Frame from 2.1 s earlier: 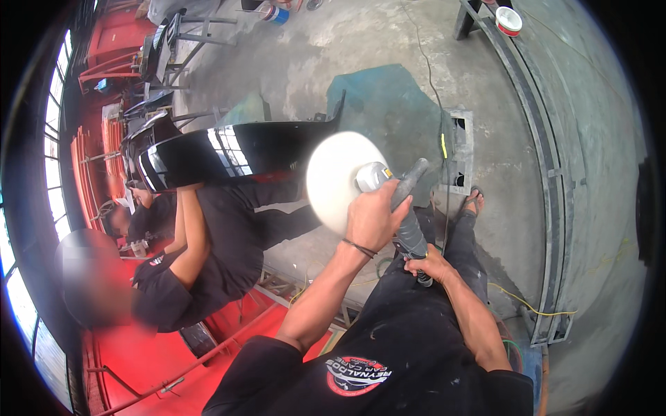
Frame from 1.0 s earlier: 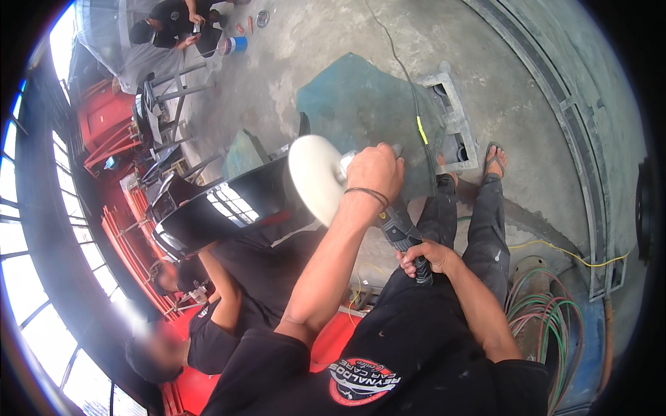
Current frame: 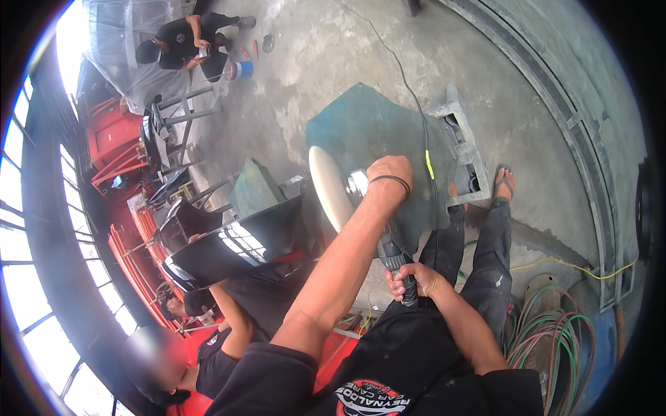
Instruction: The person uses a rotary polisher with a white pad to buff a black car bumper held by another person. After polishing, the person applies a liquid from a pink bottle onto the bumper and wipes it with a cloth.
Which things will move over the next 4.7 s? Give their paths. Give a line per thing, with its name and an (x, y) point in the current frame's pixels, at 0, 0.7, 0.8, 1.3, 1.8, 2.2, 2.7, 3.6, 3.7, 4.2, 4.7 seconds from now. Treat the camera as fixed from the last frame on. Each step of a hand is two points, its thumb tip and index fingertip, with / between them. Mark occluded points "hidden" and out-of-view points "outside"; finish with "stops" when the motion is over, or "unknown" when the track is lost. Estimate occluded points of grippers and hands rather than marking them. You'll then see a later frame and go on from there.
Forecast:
rotary polisher with white pad: (364, 198) (375, 227) (375, 231) (342, 245) (350, 259) (318, 260) (229, 263) (310, 215) (289, 206) (182, 222) (228, 204)
left hand: (398, 179)/(396, 177) (412, 205)/(409, 204) (415, 209)/(409, 210) (374, 258)/(357, 248) (364, 297)/(348, 295) (311, 304)/(304, 304) (205, 306)/(214, 305) (275, 253)/(283, 255) (250, 248)/(261, 253) (148, 241)/(165, 244) (187, 218)/(209, 226)
right hand: (400, 277)/(391, 277) (422, 302)/(414, 302) (423, 306)/(415, 306) (404, 313)/(404, 306) (423, 298)/(426, 281) (420, 278)/(418, 258) (343, 272)/(347, 244) (447, 205)/(448, 181) (438, 187)/(434, 161) (221, 118)/(221, 110) (262, 84)/(259, 88)

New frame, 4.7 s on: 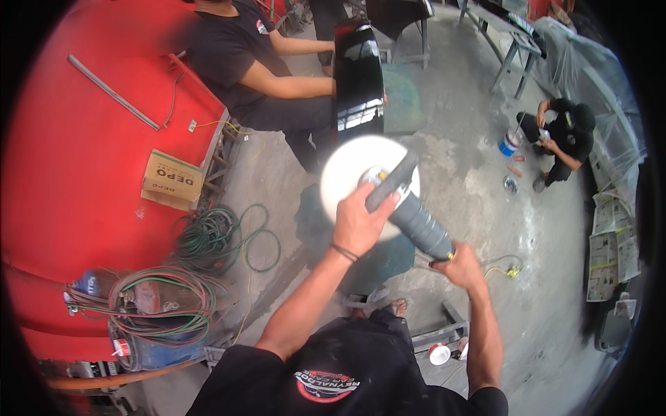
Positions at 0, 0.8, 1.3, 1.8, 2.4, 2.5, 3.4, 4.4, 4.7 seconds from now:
rotary polisher with white pad: (389, 198) (384, 119) (339, 189) (372, 186) (399, 138) (396, 150) (372, 235) (382, 146) (388, 91)
left hand: (396, 195)/(382, 196) (375, 105)/(365, 105) (310, 197)/(313, 205) (368, 199)/(365, 198) (423, 146)/(408, 148) (415, 160)/(401, 160) (373, 246)/(369, 247) (369, 150)/(366, 146) (384, 71)/(381, 76)
right hand: (434, 267)/(441, 251) (459, 170)/(463, 158) (418, 201)/(421, 183) (452, 205)/(457, 184) (484, 191)/(484, 181) (476, 195)/(474, 182) (446, 234)/(444, 218) (464, 188)/(470, 169) (471, 142)/(474, 130)

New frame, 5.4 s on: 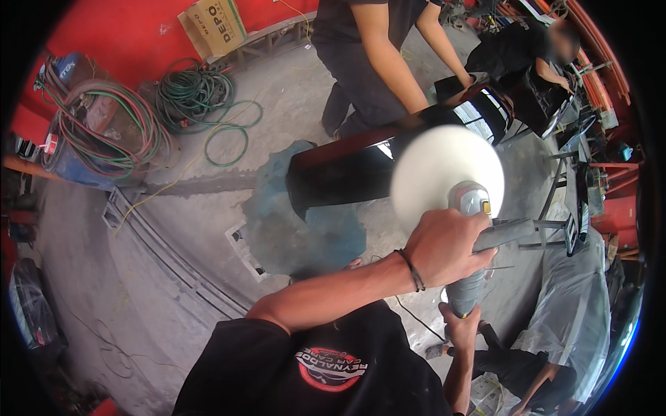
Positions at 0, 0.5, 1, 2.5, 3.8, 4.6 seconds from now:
rotary polisher with white pad: (466, 213) (420, 232) (359, 249) (419, 208) (424, 228) (322, 248)
left hand: (488, 250)/(475, 235) (427, 270)/(415, 258) (352, 266)/(340, 270) (413, 237)/(414, 220) (423, 264)/(411, 250) (316, 268)/(301, 275)
right hand: (441, 308)/(448, 306) (411, 317)/(423, 308) (402, 330)/(416, 317) (428, 314)/(444, 303) (411, 318)/(423, 311) (373, 313)/(386, 302)

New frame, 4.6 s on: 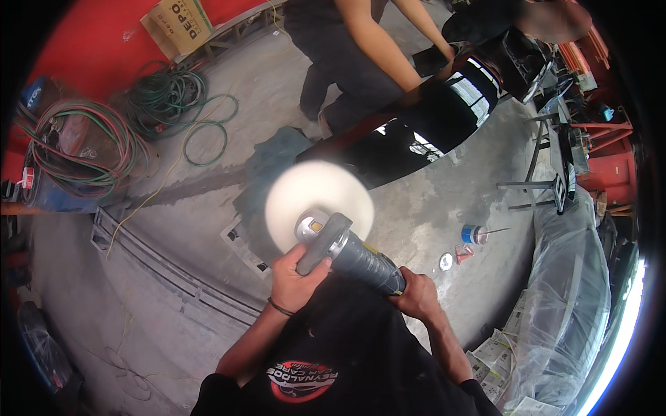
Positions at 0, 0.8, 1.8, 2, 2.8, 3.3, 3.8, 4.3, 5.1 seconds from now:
rotary polisher with white pad: (329, 235) (466, 212) (413, 299) (387, 373) (322, 364) (270, 361) (222, 321) (230, 320) (233, 328)
left hand: (330, 257)/(315, 266) (447, 243)/(436, 244) (400, 288)/(392, 293) (395, 324)/(386, 329) (350, 338)/(337, 337) (380, 302)/(360, 309) (374, 294)/(357, 301) (371, 298)/(356, 305) (307, 340)/(288, 354)
right hand: (388, 292)/(398, 279) (444, 272)/(447, 251) (420, 280)/(404, 255) (427, 260)/(402, 273) (366, 329)/(360, 321) (290, 322)/(287, 311) (238, 301)/(234, 287) (249, 301)/(250, 288) (368, 271)/(348, 255)

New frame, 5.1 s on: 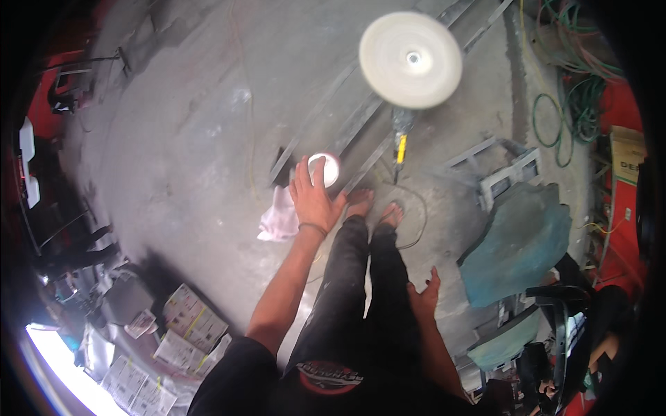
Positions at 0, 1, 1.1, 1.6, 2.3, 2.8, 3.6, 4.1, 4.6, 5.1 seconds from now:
pale pink cloth: (279, 216) (278, 229) (270, 236) (372, 272) (506, 209) (509, 201) stops
pink polish bottle: hidden (293, 206) (293, 206) (290, 211) (320, 227) (468, 387) (512, 385) (530, 398) (539, 364) (533, 344)
left hand: (340, 195)/(319, 159) (278, 244)/(270, 233) (280, 253)/(274, 245) (291, 234)/(275, 210) (313, 242)/(316, 230) (460, 412)/(494, 411) (480, 402)/(518, 369) (510, 415)/(525, 381) (513, 375)/(556, 352) (516, 353)/(561, 342)
right hand: (409, 285)/(434, 266) (326, 269)/(336, 235) (317, 264)/(329, 225) (375, 278)/(380, 264) (422, 275)/(442, 259) (454, 373)/(490, 371) (512, 405)/(525, 389) outside/(568, 392) (536, 392)/(553, 367) (530, 402)/(546, 378)

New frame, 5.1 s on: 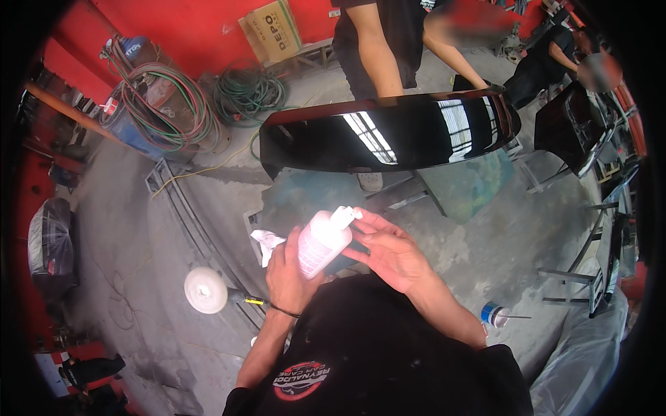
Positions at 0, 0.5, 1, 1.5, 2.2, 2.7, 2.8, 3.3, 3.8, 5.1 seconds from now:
pink polish bottle: (324, 241) (283, 269) (267, 274) (297, 267) (311, 247) (334, 284) (339, 287) (328, 282) (262, 272) (245, 267)
left hand: (319, 268)/(293, 228) (295, 282)/(269, 256) (268, 282)/(255, 261) (305, 293)/(295, 248) (307, 281)/(310, 230) (351, 312)/(342, 260) (359, 313)/(347, 261) (341, 310)/(330, 259) (264, 301)/(268, 254) (251, 287)/(246, 253)
right hand: (367, 235)/(354, 208) (480, 121)/(475, 111) (329, 186)/(337, 142) (320, 263)/(316, 221) (366, 252)/(356, 217) (368, 254)/(357, 234) (373, 254)/(364, 237) (378, 252)/(359, 232) (446, 143)/(439, 132) (357, 176)/(364, 154)

